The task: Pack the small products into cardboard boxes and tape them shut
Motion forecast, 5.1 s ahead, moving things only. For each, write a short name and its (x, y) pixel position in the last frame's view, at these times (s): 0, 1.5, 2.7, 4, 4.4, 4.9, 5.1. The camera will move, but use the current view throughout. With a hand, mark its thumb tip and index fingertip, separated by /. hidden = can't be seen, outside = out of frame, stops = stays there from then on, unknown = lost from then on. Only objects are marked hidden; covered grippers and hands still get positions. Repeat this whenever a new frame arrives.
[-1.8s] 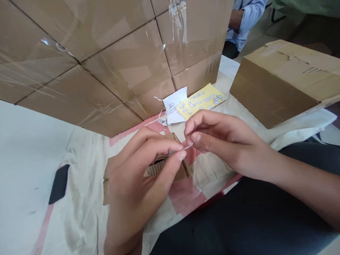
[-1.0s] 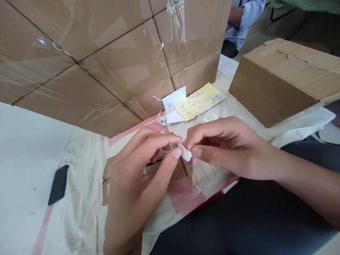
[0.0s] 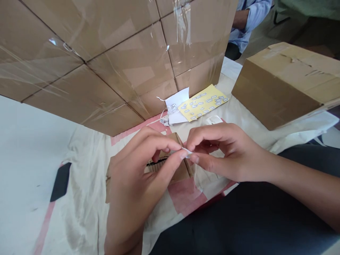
small white label sticker: (187, 151) (193, 157) (198, 162) (197, 143) (192, 142) (189, 143) (189, 144)
left hand: (180, 149)/(182, 156) (187, 154)/(192, 159) (185, 155)/(195, 164) (177, 151)/(187, 155) (189, 153)/(195, 154) (184, 148)/(191, 159) (184, 148)/(190, 162)
right hand: (189, 159)/(193, 162) (191, 156)/(199, 167) (191, 153)/(201, 165) (196, 135)/(205, 149) (204, 143)/(195, 151) (199, 149)/(198, 159) (201, 151)/(197, 161)

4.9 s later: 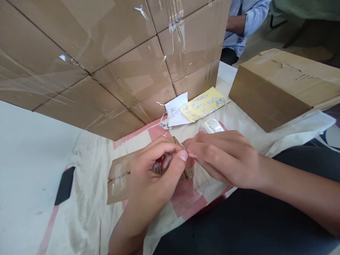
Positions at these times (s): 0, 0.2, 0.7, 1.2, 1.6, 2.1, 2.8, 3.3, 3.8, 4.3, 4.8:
small white label sticker: (183, 147) (183, 147) (185, 147) (185, 147) (188, 145) (189, 145) (191, 144) (191, 147) (191, 144) (194, 145) (195, 141)
left hand: (179, 151)/(185, 161) (179, 151)/(184, 164) (181, 149)/(187, 163) (180, 149)/(187, 159) (182, 149)/(188, 159) (184, 148)/(189, 157) (184, 148)/(189, 158) (183, 148)/(187, 159) (187, 148)/(191, 152) (187, 148)/(191, 157) (185, 147)/(188, 155)
right hand: (192, 152)/(193, 162) (194, 154)/(191, 163) (192, 155)/(192, 160) (194, 154)/(194, 163) (195, 147)/(198, 160) (197, 144)/(201, 156) (195, 142)/(204, 153) (196, 143)/(204, 153) (199, 146)/(201, 156) (200, 140)/(207, 152) (204, 124)/(212, 143)

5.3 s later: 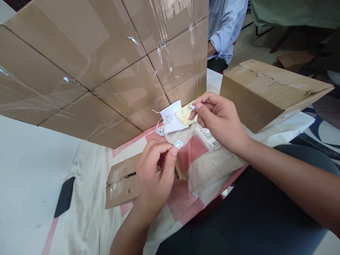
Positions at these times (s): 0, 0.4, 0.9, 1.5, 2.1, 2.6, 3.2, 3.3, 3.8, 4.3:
small white label sticker: (178, 145) (176, 141) (181, 144) (180, 144) (179, 140) (146, 150) hidden hidden hidden hidden
small white label piece: (191, 108) (200, 106) (204, 105) (203, 105) (202, 105) (195, 126) (183, 160) (182, 162) (176, 160) (173, 157)
small brown cardboard box: (130, 179) (130, 179) (130, 179) (130, 179) (130, 179) (130, 179) (147, 169) stops
left hand: (172, 148)/(175, 154) (174, 149)/(176, 149) (175, 148)/(178, 155) (176, 148)/(178, 156) (174, 145)/(177, 152) (153, 147)/(151, 140) (117, 159)/(118, 162) (117, 159)/(119, 162) (118, 159)/(120, 164) (119, 158)/(121, 164)
right hand: (193, 102)/(196, 110) (202, 106)/(199, 107) (205, 109)/(201, 107) (203, 114)/(202, 117) (197, 109)/(193, 110) (188, 133)/(189, 139) (184, 162)/(185, 165) (183, 163)/(184, 166) (177, 163)/(177, 164) (173, 160)/(170, 145)

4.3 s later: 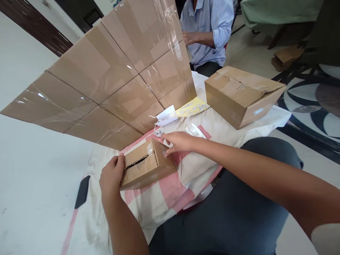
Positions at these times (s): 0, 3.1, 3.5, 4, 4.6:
small brown cardboard box: hidden hidden (75, 138) (84, 130) (89, 127)
yellow snack box: hidden (96, 141) (96, 141) (88, 142) (80, 144)
left hand: (122, 155)/(124, 161) (122, 176)/(126, 175) (102, 167)/(105, 164) unknown

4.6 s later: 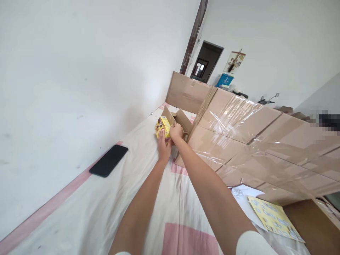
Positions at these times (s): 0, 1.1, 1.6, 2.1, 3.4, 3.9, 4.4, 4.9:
small brown cardboard box: (180, 124) outside outside outside outside outside outside outside
yellow snack box: (163, 127) outside hidden outside outside outside outside outside
left hand: (169, 138)/(163, 130) outside unknown
right hand: (169, 125)/(171, 126) outside outside outside outside outside outside outside

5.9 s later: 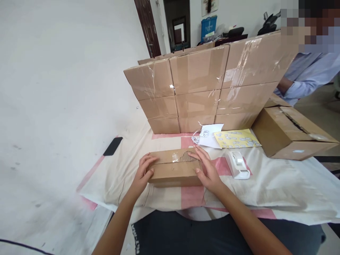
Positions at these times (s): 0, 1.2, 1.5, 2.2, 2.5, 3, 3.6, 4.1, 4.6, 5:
small brown cardboard box: (174, 168) (177, 157) stops
left hand: (151, 167)/(155, 158) (225, 210)/(237, 217) (245, 181)/(244, 159) (242, 177)/(238, 152) (242, 177)/(238, 152) (242, 178)/(236, 152) (240, 173)/(232, 151) (241, 175)/(232, 151) (244, 177)/(232, 150) (243, 174)/(232, 151)
right hand: (196, 168)/(195, 149) (251, 150)/(248, 156) (246, 156)/(247, 167) (240, 162)/(246, 173) (239, 162)/(247, 173) (243, 168)/(251, 178) (244, 169)/(252, 178) (242, 172)/(247, 182) (243, 175)/(253, 183) (242, 170)/(253, 183)

